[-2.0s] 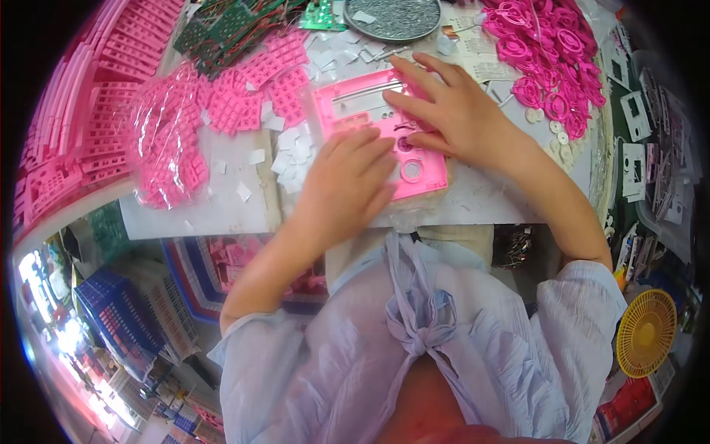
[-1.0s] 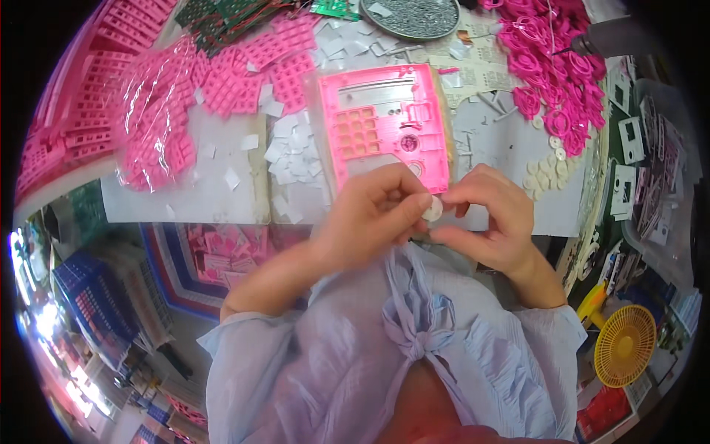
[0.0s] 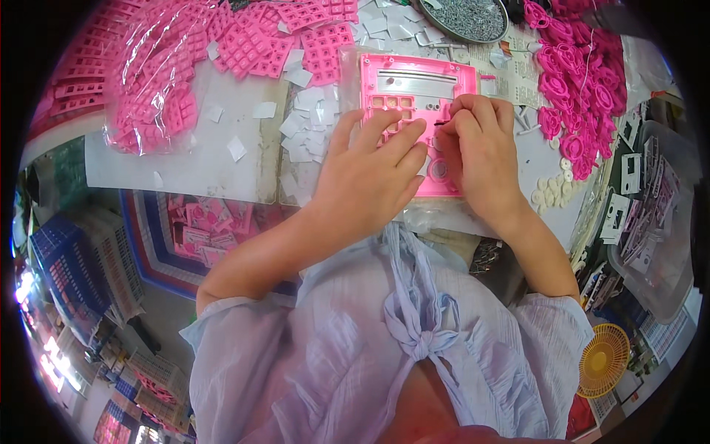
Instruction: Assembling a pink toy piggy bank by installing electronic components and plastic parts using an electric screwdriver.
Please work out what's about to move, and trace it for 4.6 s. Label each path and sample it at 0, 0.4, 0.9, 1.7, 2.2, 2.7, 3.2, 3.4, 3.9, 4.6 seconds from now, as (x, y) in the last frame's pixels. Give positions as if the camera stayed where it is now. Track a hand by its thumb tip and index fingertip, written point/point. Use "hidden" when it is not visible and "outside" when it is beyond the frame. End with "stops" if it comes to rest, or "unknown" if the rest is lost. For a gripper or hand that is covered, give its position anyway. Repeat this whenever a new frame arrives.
small white plastic disc: (448, 160) (441, 142) stops
grey electric screwdriver: (659, 103) (659, 103) (600, 74) (625, 248) (639, 248) (634, 163) (599, 169) (596, 170) (576, 186) (618, 234)
left hand: (411, 178)/(418, 151) (453, 8)/(453, 2) (499, 29)/(495, 29) (464, 204)/(469, 194) (459, 176)/(471, 168) (465, 25)/(458, 16) (454, 11)/(449, 8) (437, 133)/(441, 118) (421, 169)/(425, 164) (437, 190)/(451, 171)
right hand: (448, 134)/(450, 119) (649, 96)/(670, 107) (637, 66)/(629, 39) (627, 319)/(643, 257) (627, 300)/(643, 248) (627, 172)/(623, 126) (545, 175)/(538, 133) (534, 177)/(540, 138) (477, 165)/(485, 143) (596, 269)/(602, 214)

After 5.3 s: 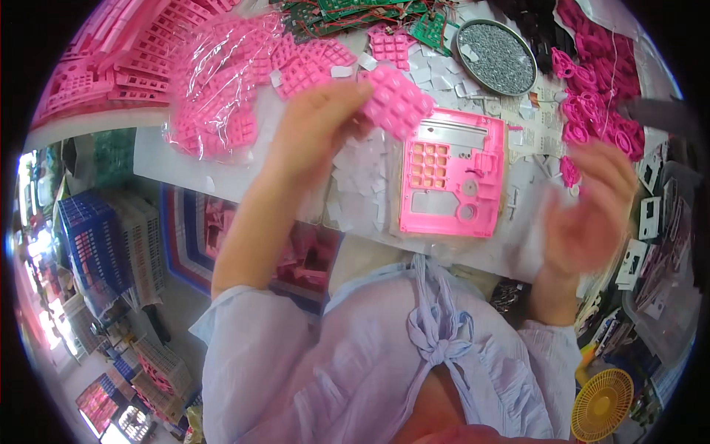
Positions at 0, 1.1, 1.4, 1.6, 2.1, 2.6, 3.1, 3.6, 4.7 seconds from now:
pink button keypad: (396, 102) (435, 165) (433, 164) stops
brown and green circuit board with wires: hidden hidden hidden hidden outside (401, 142) (391, 136) (391, 128) (462, 181)
left hand: (361, 83)/(378, 100) (402, 200)/(413, 178) (333, 8)/(316, 11) outside (399, 12)/outside (403, 176)/(402, 124) (377, 148)/(398, 127) (375, 137)/(408, 121) (404, 212)/(413, 178)
right hand: (551, 187)/(584, 170) (426, 219)/(432, 154) (411, 251)/(419, 165) (414, 246)/(418, 164) (485, 202)/(477, 118) (450, 146)/(434, 128) (512, 179)/(506, 151) (483, 177)/(475, 120) (466, 177)/(450, 149)

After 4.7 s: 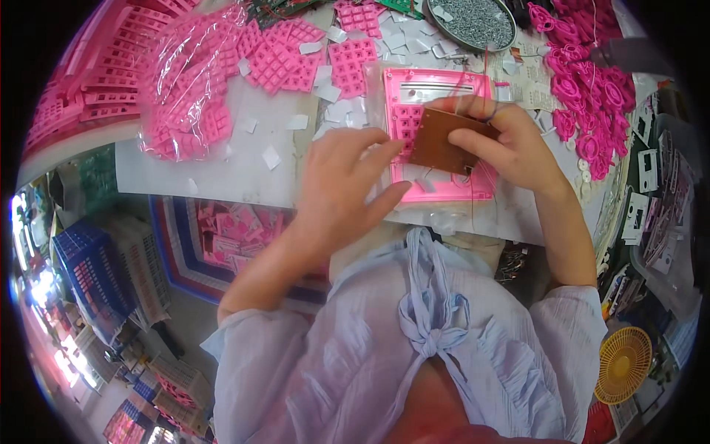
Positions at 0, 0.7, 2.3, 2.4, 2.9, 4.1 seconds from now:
brown and green circuit board with wires: (449, 141) (428, 128) (407, 120) (407, 119) (437, 138) (433, 138)
pink piggy bank front panel: (439, 134) (439, 134) (430, 125) (430, 125) (456, 142) (456, 142)
left hand: (393, 183)/(398, 144) (385, 179)/(390, 169) (396, 179)/(404, 145) (395, 176)/(404, 143) (413, 187)/(429, 157) (474, 18)/(463, 15)
right hand: (453, 136)/(432, 110) (426, 119)/(422, 99) (435, 168)/(421, 128) (430, 167)/(418, 127) (464, 188)/(454, 150) (453, 199)/(442, 161)

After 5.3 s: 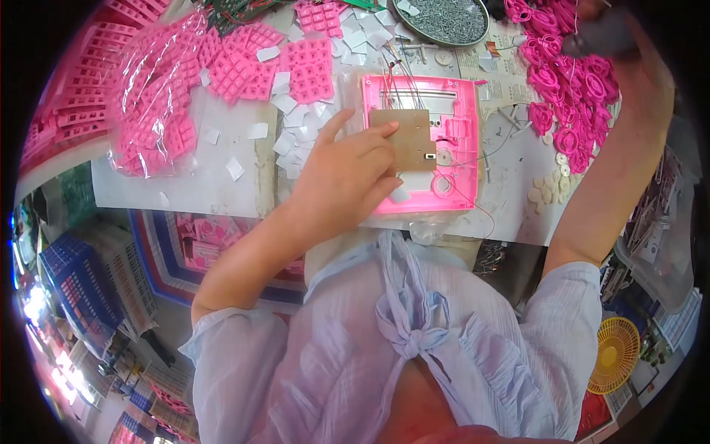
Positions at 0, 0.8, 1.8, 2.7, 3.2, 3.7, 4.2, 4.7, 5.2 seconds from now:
grey electric screwdriver: (608, 36) (567, 133) (612, 187) (547, 223) (588, 204) (557, 126) (525, 79) (594, 41) (594, 41)
left hand: (391, 175)/(387, 174) (400, 178)/(393, 172) (455, 102)/(450, 89) (442, 36)/(435, 31) (397, 177)/(394, 171) (404, 209)/(405, 202) (397, 197)/(404, 192) (401, 180)/(407, 176) (392, 170)/(396, 158)

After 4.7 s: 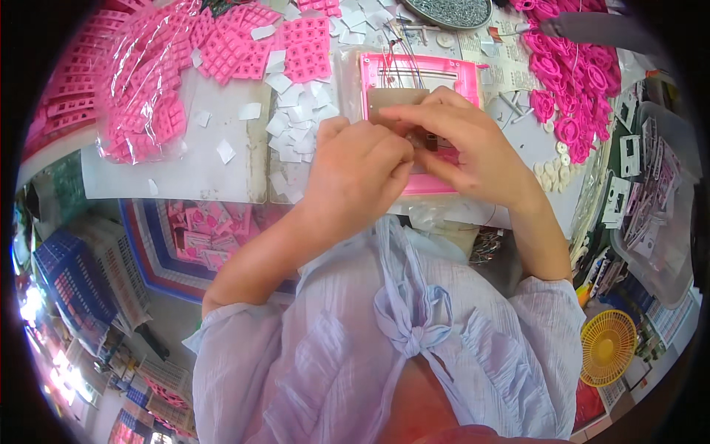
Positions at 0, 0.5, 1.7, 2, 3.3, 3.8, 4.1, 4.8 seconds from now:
left hand: (400, 162)/(407, 158) (390, 152)/(395, 140) (382, 154)/(388, 144) (391, 156)/(393, 144) (389, 147)/(390, 133) (346, 177)/(337, 174) (350, 130)/(345, 127) (370, 152)/(369, 139)
right hand: (417, 148)/(391, 118) (418, 142)/(416, 133) (415, 145)/(415, 130) (415, 159)/(416, 142) (423, 194)/(409, 173) (418, 188)/(409, 168) (406, 187)/(398, 162) (416, 201)/(402, 168)

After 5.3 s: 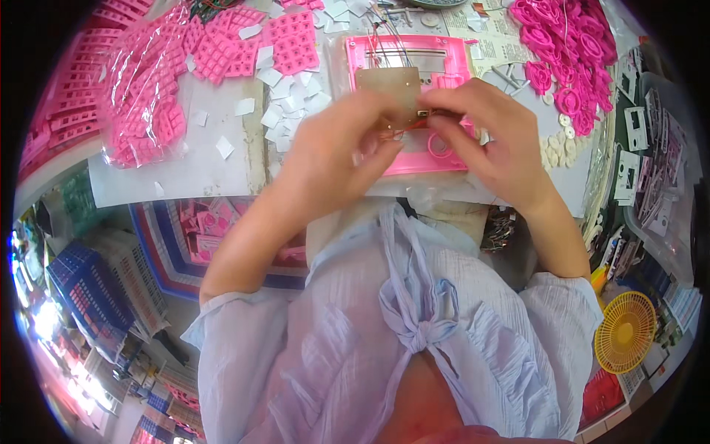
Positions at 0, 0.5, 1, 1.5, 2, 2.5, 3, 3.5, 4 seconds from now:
left hand: (388, 142)/(390, 120) (392, 150)/(393, 125) (428, 184)/(436, 169) (420, 179)/(431, 167) (417, 184)/(452, 169) (422, 191)/(453, 166) (366, 45)/(354, 30) (388, 43)/(393, 27) (392, 50)/(389, 37)
right hand: (438, 125)/(430, 103) (458, 175)/(468, 169) (451, 181)/(460, 175) (460, 175)/(467, 168) (469, 180)/(467, 162) (478, 189)/(475, 177) (406, 51)/(416, 46) (422, 45)/(410, 17) (435, 69)/(434, 65)

